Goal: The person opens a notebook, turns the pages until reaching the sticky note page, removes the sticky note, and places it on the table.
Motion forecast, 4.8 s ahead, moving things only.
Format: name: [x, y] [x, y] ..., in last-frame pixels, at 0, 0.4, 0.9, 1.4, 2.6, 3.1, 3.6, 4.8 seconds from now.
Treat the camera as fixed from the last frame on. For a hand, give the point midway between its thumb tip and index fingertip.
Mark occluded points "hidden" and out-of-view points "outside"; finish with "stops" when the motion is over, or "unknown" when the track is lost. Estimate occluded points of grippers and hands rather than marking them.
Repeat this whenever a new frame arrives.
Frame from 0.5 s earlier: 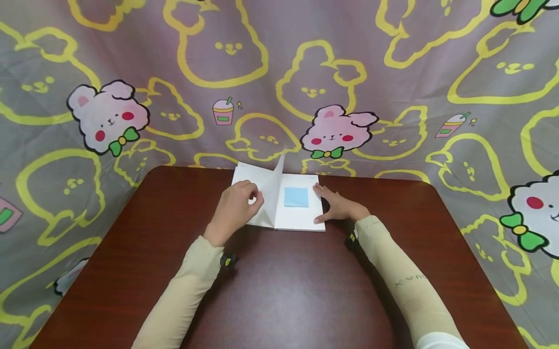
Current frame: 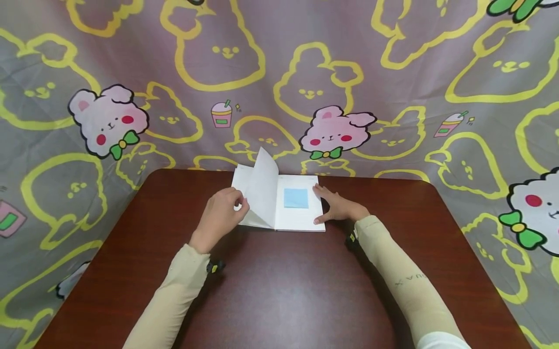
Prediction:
left hand: [241, 204] [232, 212] [226, 226] [226, 226] [271, 194] [274, 198] stops

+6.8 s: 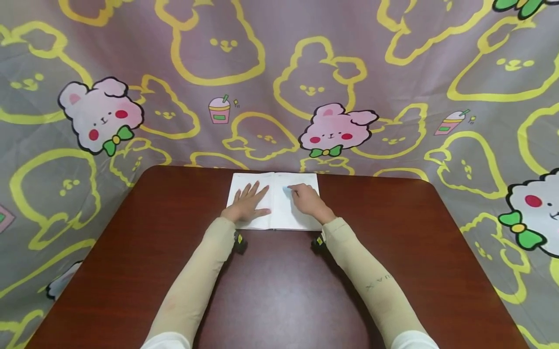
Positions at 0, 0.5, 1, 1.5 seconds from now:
blue sticky note: [289, 192] [292, 188] [321, 174] [330, 186]
right hand: [288, 188] [295, 182] [324, 177] [332, 185]

